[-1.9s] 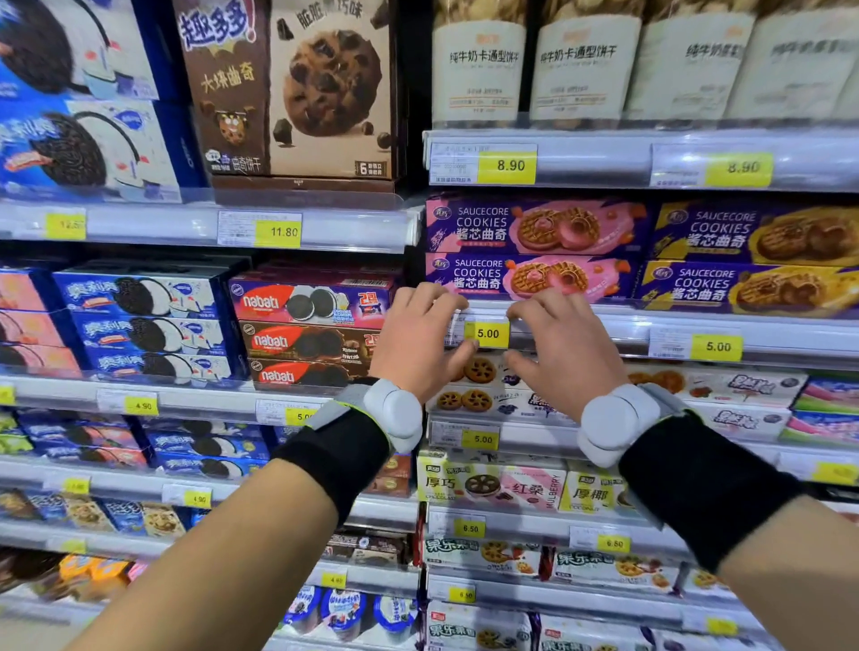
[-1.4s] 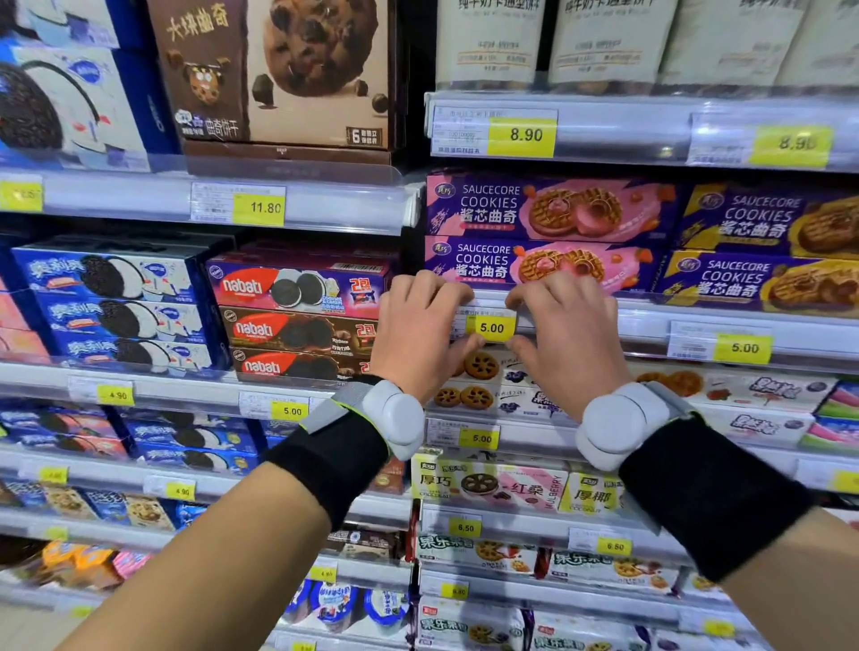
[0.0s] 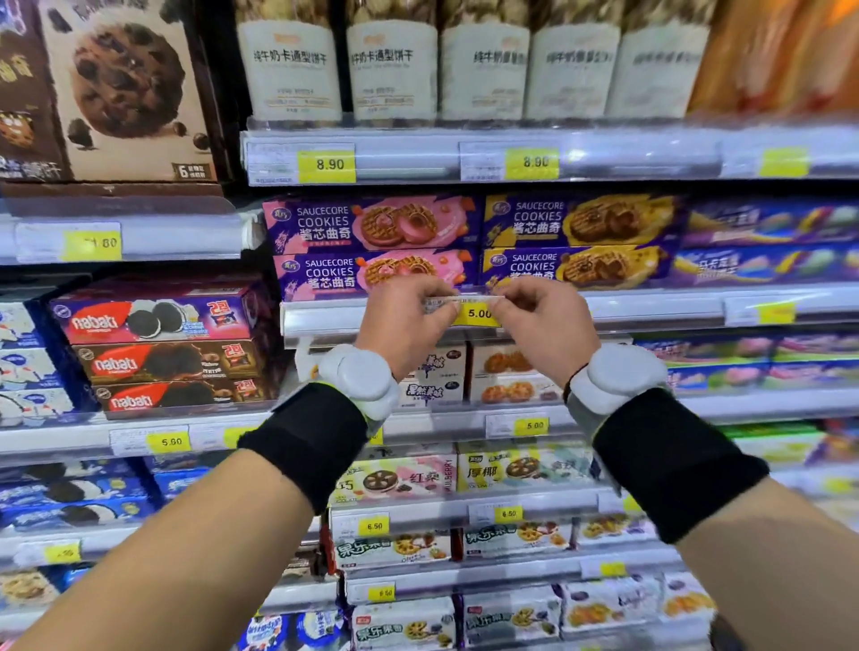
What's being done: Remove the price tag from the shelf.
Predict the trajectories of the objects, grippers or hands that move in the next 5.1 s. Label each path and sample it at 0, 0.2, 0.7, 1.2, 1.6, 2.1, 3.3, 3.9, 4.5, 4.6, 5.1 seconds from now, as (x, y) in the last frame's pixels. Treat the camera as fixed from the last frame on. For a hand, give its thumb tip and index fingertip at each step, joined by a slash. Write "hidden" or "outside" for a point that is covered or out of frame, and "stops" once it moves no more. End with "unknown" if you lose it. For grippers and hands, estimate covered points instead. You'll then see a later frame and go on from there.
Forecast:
5.00 price tag: (463, 311) (486, 304) (495, 301) (487, 305) (483, 303) (481, 300) (392, 382) (360, 446) (353, 475) (349, 480) (337, 485)
5.00 price tag: (535, 322) (535, 322) (535, 322) (535, 322) (535, 322) (527, 323) (421, 369) hidden hidden hidden hidden
left hand: (457, 300)/(455, 294) (477, 297)/(478, 294) (482, 296)/(487, 294) (480, 301)/(482, 296) (473, 299)/(476, 295) (472, 299)/(475, 294) (390, 374)/(370, 322) (362, 437)/(348, 418) (338, 476)/(343, 478) (335, 479)/(340, 481) (327, 483)/(327, 490)
right hand: (493, 295)/(492, 303) (529, 303)/(523, 294) (544, 330)/(544, 295) (542, 330)/(544, 296) (542, 330)/(549, 298) (542, 307)/(542, 308) (425, 352)/(421, 359) (375, 431)/(371, 428) (373, 442)/(369, 450) (376, 437)/(374, 442) (379, 439)/(378, 414)

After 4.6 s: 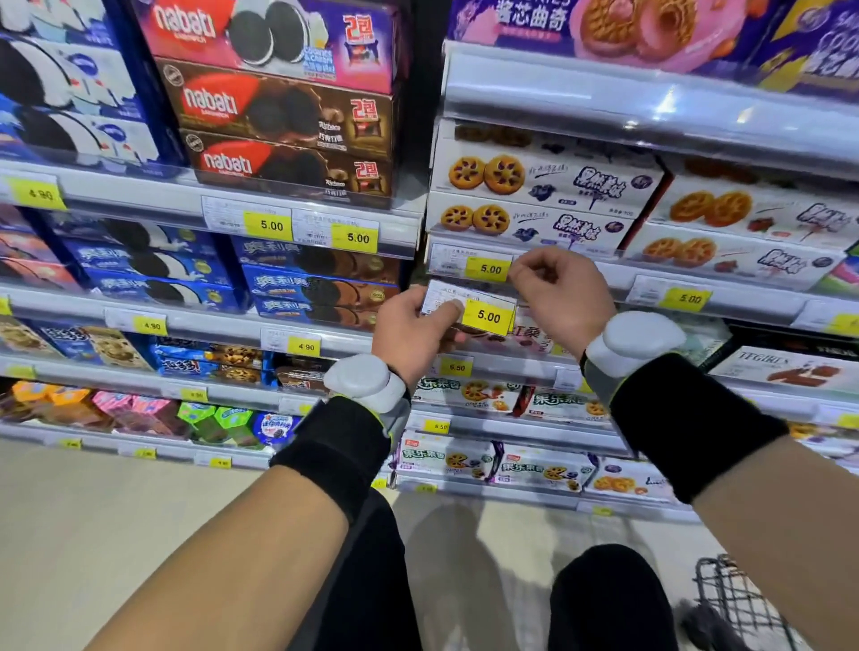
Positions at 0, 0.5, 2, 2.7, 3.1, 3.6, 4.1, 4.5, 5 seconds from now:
5.00 price tag: (470, 309) (449, 313) (516, 330) (566, 335) (581, 338) (593, 321) (596, 315) (600, 316) (602, 320)
5.00 price tag: (471, 264) (471, 264) (524, 307) hidden hidden hidden hidden hidden hidden
left hand: (456, 304)/(457, 309) (436, 309)/(437, 316) (500, 320)/(499, 328) (561, 330)/(555, 338) (570, 330)/(567, 338) (584, 317)/(584, 319) (588, 310)/(586, 313) stops
right hand: (516, 267)/(510, 272) (503, 273)/(507, 245) (555, 300)/(553, 304) (602, 327)/(594, 321) (641, 322)/(636, 319) (661, 323)/(674, 300) (666, 301)/(686, 279) (662, 302)/(687, 279) (673, 298)/(694, 280)

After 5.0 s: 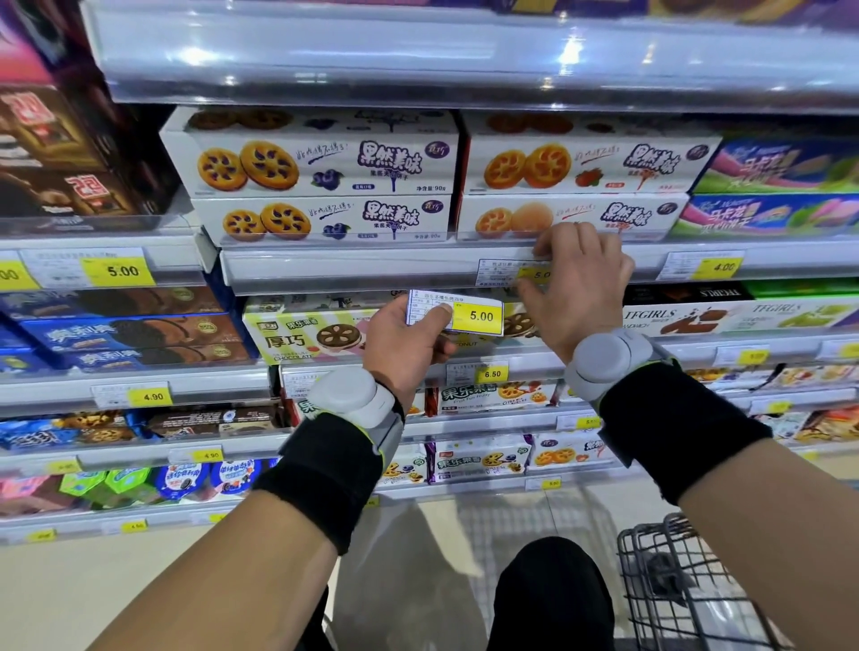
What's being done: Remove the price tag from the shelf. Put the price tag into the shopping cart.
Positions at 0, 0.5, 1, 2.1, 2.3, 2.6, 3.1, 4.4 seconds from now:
5.00 price tag: (455, 313) (457, 315) (456, 322) (426, 366) (433, 369) (468, 415) (533, 467) outside
5.00 price tag: (515, 274) (513, 262) (496, 308) hidden hidden hidden hidden hidden
left hand: (444, 306)/(440, 310) (443, 310)/(443, 316) (442, 320)/(443, 327) (408, 363)/(403, 371) (415, 371)/(409, 383) (449, 419)/(421, 419) (495, 475)/(506, 464) outside
right hand: (525, 274)/(542, 251) (541, 249)/(536, 251) (517, 285)/(508, 286) (450, 349)/(458, 333) (471, 370)/(471, 351) (506, 418)/(499, 404) (581, 481)/(581, 478) outside

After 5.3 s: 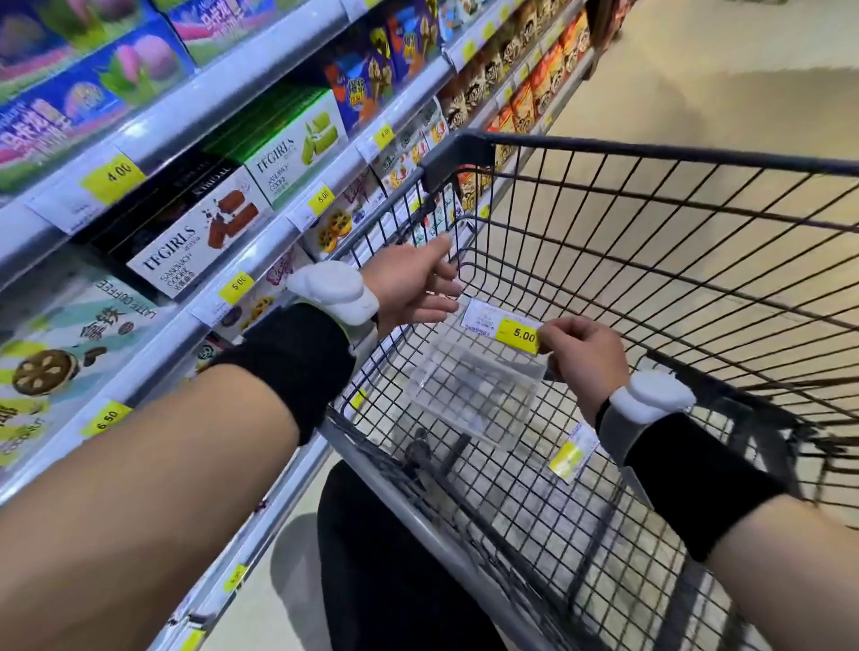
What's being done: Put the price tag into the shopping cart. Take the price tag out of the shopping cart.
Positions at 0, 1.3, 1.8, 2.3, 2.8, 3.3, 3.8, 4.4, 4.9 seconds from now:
5.00 price tag: (503, 328) (477, 405) (487, 412) stops
clear plastic box: (472, 387) (472, 387) (472, 387) (472, 387) (479, 391) (475, 392) (460, 388) (472, 367) (483, 351)
left hand: (448, 236)/(456, 280) (433, 231)/(460, 310) (444, 235)/(469, 314) (442, 227)/(470, 313) (438, 222)/(467, 305) (436, 219)/(467, 304) (443, 228)/(467, 310) stops
right hand: (540, 337)/(533, 340) (498, 383)/(507, 406) (547, 359)/(555, 368) (539, 375)/(543, 374) (543, 380)/(551, 363) (555, 373)/(552, 361) (468, 423)/(481, 354) (476, 404)/(489, 340) (484, 385)/(501, 324)

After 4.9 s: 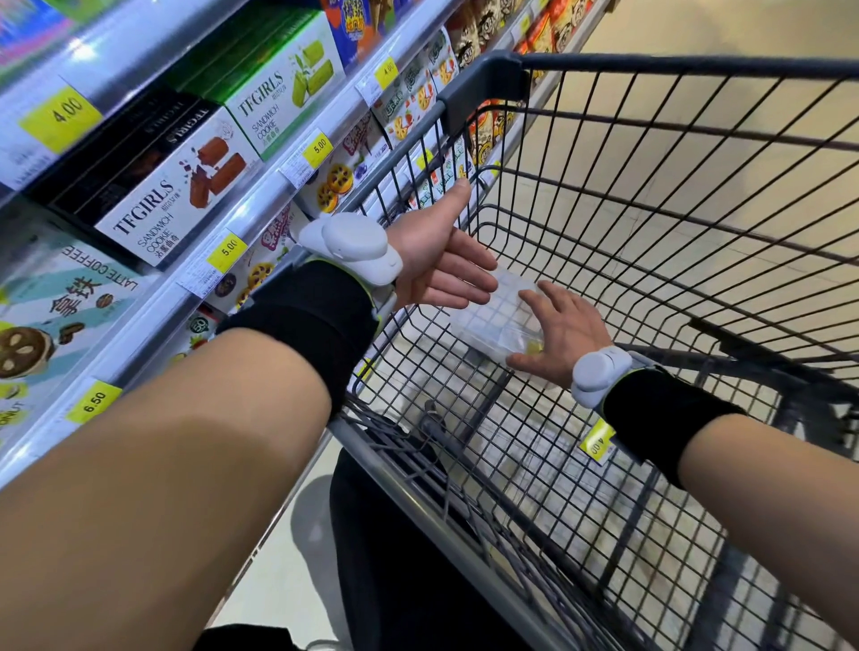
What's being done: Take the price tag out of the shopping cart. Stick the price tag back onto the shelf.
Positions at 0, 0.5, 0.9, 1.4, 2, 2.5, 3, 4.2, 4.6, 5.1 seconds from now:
clear plastic box: (502, 319) (508, 313) (530, 323) (530, 323) (530, 323) (530, 323) (530, 323) hidden hidden hidden
stack of 4.00 price tags: (600, 436) (600, 436) (600, 436) (600, 436) (607, 432) (616, 423) (617, 361) outside outside hidden
left hand: (466, 179)/(491, 273) (466, 180)/(491, 272) (482, 196)/(498, 283) (557, 230)/(555, 314) (565, 241)/(561, 323) (568, 235)/(563, 311) (584, 203)/(577, 247) outside outside unknown
right hand: (506, 358)/(524, 290) (512, 354)/(529, 285) (512, 354)/(532, 286) (611, 403)/(632, 365) (614, 430)/(631, 412) (638, 402)/(633, 394) (633, 341)/(625, 326) outside unknown

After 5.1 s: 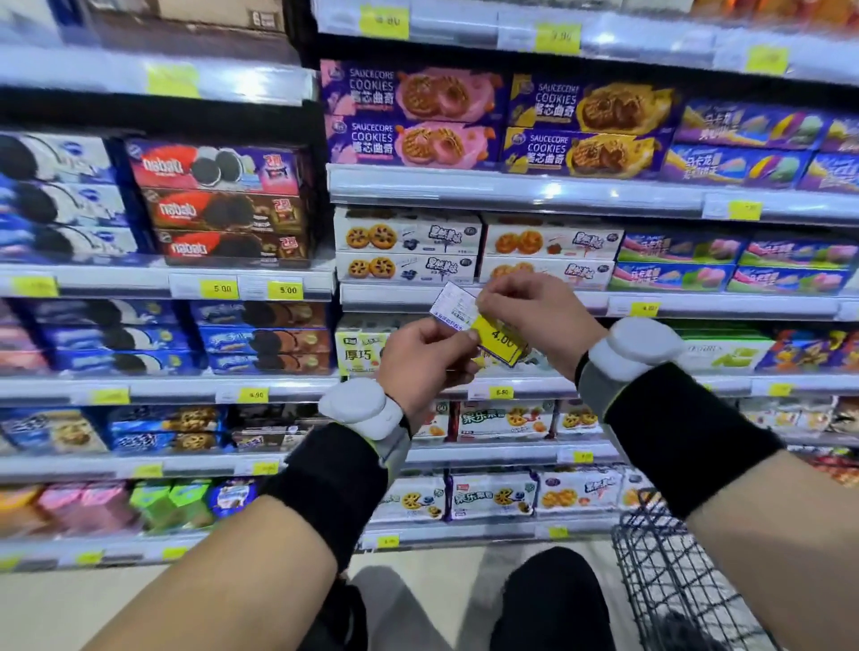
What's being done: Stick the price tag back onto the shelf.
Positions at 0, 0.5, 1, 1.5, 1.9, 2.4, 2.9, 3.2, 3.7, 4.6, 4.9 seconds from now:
stack of 4.00 price tags: (481, 325) (418, 340) (419, 345) (420, 335) (414, 322) (389, 321) (381, 305) (373, 280) (363, 182) (373, 176) (370, 185)
single 4.00 price tag: hidden hidden hidden hidden hidden hidden hidden (392, 246) (424, 172) (418, 146) (389, 158)
left hand: (470, 336)/(463, 345) (408, 339)/(401, 344) (405, 342)/(387, 324) (402, 332)/(402, 309) (402, 321)/(392, 304) (397, 305)/(402, 296) (379, 277)/(397, 290) (374, 246)/(389, 256) (371, 200)/(367, 191) (377, 197)/(359, 162) (365, 201)/(357, 173)
right hand: (473, 301)/(476, 303) (424, 323)/(424, 324) (432, 305)/(427, 316) (434, 320)/(426, 311) (427, 311)/(427, 303) (401, 308)/(399, 315) (402, 280)/(403, 297) (413, 230)/(410, 236) (436, 157)/(435, 164) (431, 130)/(429, 131) (403, 138)/(394, 141)

